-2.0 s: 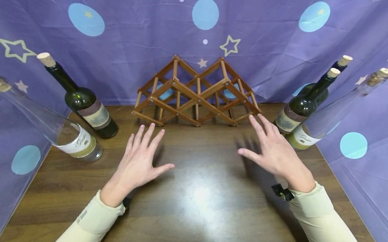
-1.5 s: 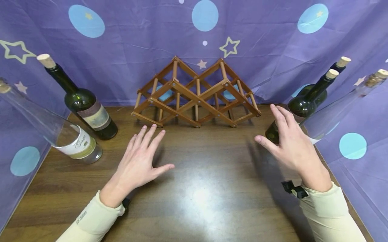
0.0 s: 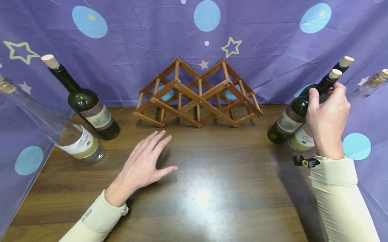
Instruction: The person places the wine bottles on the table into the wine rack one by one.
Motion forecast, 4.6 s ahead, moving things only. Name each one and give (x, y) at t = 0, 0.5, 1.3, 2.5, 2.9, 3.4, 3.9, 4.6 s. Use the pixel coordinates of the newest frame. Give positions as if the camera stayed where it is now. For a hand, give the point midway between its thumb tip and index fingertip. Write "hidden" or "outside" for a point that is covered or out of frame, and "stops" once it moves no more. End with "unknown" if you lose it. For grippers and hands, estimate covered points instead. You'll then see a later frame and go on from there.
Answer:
dark green wine bottle with maroon and cream label: (299, 110) (298, 111) (288, 113) (254, 119) (244, 120) (229, 124) (218, 129) (213, 131)
left hand: (170, 152) (171, 152) (173, 150) (184, 147) (186, 146) (191, 143) (192, 141) (186, 140)
right hand: (320, 85) (318, 86) (308, 87) (278, 98) (267, 102) (253, 108) (242, 114) (236, 119)

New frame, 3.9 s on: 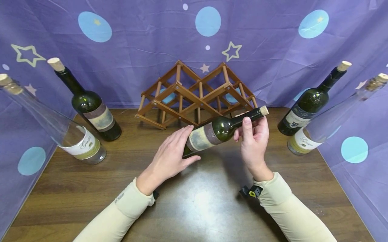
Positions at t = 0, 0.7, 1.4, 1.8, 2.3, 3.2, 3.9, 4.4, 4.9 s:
dark green wine bottle with maroon and cream label: (218, 130) (213, 133) (209, 137) (206, 141) (205, 144) (206, 151) (211, 152) (215, 152) (225, 152)
left hand: (192, 143) (187, 141) (180, 143) (176, 144) (175, 145) (177, 149) (181, 149) (180, 147) (177, 147)
right hand: (242, 116) (236, 121) (237, 125) (230, 134) (224, 142) (215, 152) (220, 154) (225, 157) (234, 159)

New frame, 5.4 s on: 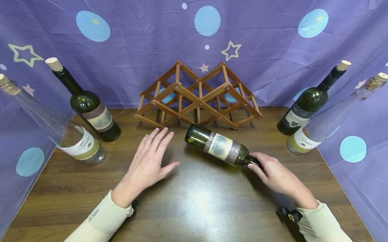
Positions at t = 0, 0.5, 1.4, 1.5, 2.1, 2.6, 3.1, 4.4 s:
dark green wine bottle with maroon and cream label: (234, 153) (247, 151) (268, 149) (268, 149) (267, 146) (261, 143) (254, 139) (244, 124)
right hand: (243, 160) (256, 162) (277, 163) (277, 162) (275, 161) (266, 161) (258, 160) (247, 144)

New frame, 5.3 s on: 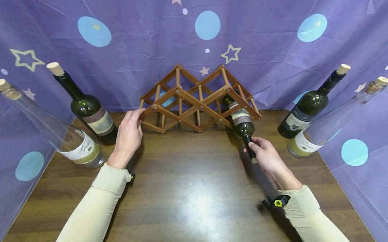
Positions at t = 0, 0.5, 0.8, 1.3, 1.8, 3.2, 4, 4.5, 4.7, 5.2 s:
left hand: (137, 115) (138, 113) (138, 113) (138, 114) (137, 116) (152, 135) (162, 150) (165, 154) stops
right hand: (243, 141) (241, 139) (240, 139) (244, 138) (260, 132) (323, 128) (323, 127) (318, 129) stops

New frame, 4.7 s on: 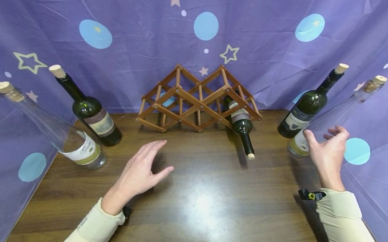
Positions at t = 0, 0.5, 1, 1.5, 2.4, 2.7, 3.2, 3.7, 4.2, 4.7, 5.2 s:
clear glass bottle with white and gold label: (327, 125) (328, 125) (329, 121) (325, 116) (298, 111) (284, 112) (262, 115) (240, 124) (226, 131) (219, 136) (218, 137)
left hand: (165, 154) (165, 155) (166, 154) (167, 152) (173, 147) (176, 145) (181, 143) (188, 144) (197, 147) stops
right hand: (317, 128) (316, 129) (318, 125) (317, 117) (289, 111) (276, 112) (249, 118) (231, 126) (218, 134) (209, 139) (207, 141)

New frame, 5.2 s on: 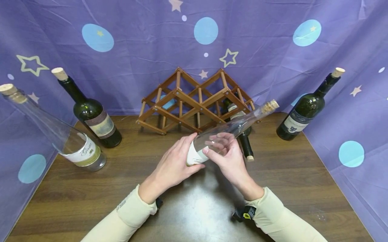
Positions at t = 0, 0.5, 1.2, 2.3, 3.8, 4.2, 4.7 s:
clear glass bottle with white and gold label: (217, 138) (215, 139) (206, 140) (199, 151) (203, 160) (208, 157) (215, 154)
left hand: (196, 150) (194, 150) (184, 149) (174, 156) (176, 161) (173, 156) (167, 149)
right hand: (206, 143) (205, 143) (210, 151) (227, 143) (226, 158) (233, 157) (242, 158)

